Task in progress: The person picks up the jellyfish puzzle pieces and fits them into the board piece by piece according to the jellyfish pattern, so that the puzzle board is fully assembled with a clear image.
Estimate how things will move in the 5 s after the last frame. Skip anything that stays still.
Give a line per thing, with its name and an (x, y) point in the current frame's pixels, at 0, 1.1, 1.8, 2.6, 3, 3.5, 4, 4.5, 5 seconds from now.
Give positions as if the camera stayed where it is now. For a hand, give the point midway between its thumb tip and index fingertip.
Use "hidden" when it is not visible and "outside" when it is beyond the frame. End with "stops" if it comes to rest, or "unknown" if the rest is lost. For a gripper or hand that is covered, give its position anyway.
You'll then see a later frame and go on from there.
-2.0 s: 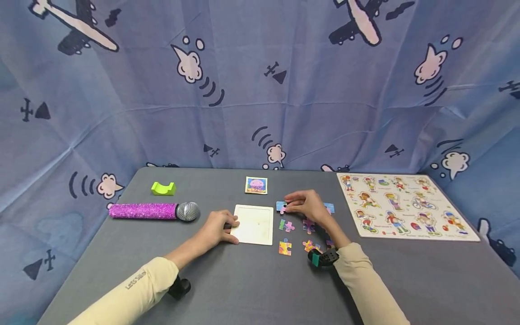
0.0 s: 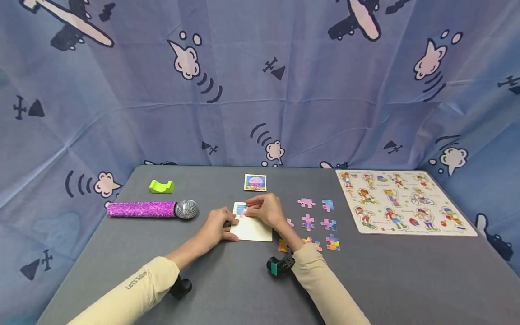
pink jellyfish head puzzle piece: (306, 202) (306, 202) (306, 202) (306, 202) (306, 202) (303, 199) (301, 201) (293, 202) (281, 205)
right hand: (254, 208) (255, 207) (287, 196) (320, 200) (318, 201) (317, 199) (316, 199) (308, 201) (296, 203)

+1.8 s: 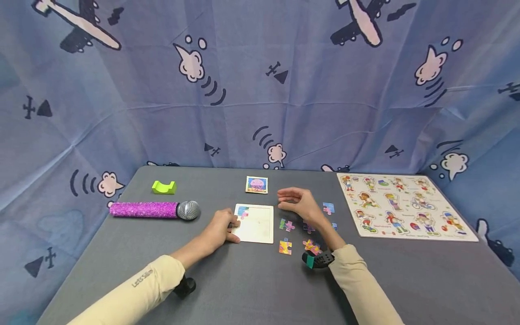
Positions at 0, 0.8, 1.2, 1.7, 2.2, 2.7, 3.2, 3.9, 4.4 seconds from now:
pink jellyfish head puzzle piece: (308, 205) (308, 205) (307, 204) (304, 201) (302, 203) (294, 204) (282, 207) (268, 208) (256, 208)
right hand: (288, 198) (321, 203) (319, 203) (318, 201) (317, 202) (309, 204) (297, 206) (282, 207) (271, 208)

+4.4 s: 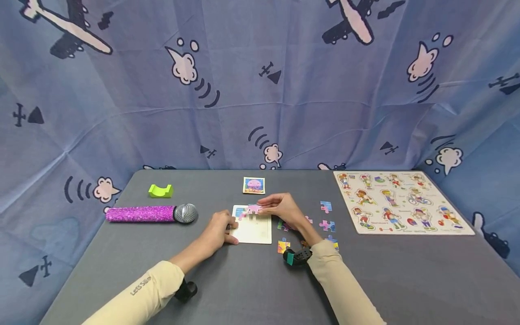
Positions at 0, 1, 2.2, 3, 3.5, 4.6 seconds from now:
right hand: (268, 208) (264, 210) (263, 212) (263, 212) (263, 211) (290, 200)

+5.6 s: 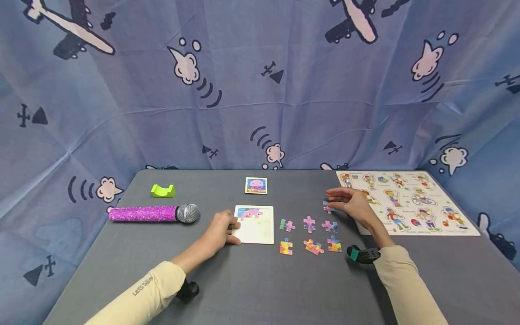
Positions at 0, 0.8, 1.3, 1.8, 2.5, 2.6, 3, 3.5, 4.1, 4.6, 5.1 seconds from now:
blue and pink corner puzzle piece: (329, 206) (329, 204) (325, 209) (314, 210) (290, 211) (286, 210) (275, 211) (266, 212) stops
right hand: (336, 198) (340, 203) (338, 206) (327, 206) (303, 207) (299, 207) (288, 207) (279, 210) (276, 212) stops

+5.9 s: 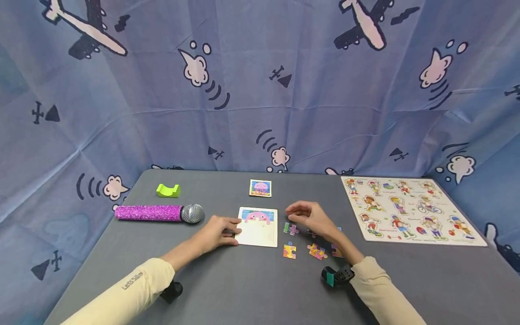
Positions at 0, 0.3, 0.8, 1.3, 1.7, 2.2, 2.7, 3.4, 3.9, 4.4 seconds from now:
green and pink edge puzzle piece: (291, 229) (291, 229) (290, 228) (290, 225) (280, 222) (266, 221) (256, 222) (247, 223) stops
right hand: (296, 214) (302, 225) (301, 227) (301, 225) (292, 220) (278, 220) (267, 221) (258, 222) stops

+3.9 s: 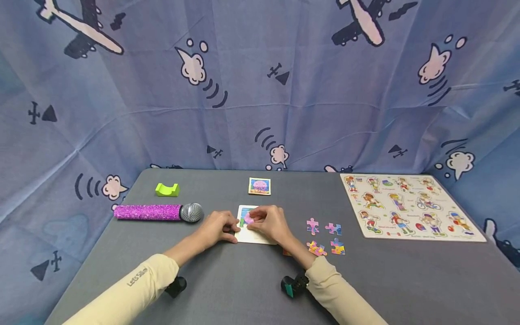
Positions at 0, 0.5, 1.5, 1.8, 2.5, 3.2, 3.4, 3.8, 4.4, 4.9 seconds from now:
pink and purple cross-shaped puzzle piece: (313, 226) (313, 226) (313, 226) (313, 226) (313, 226) (309, 222) (304, 224) (294, 224) (277, 221) (266, 222)
right hand: (257, 220) (256, 219) (285, 213) (300, 213) (325, 225) (321, 223) (317, 223) (307, 222) (290, 220) (279, 221)

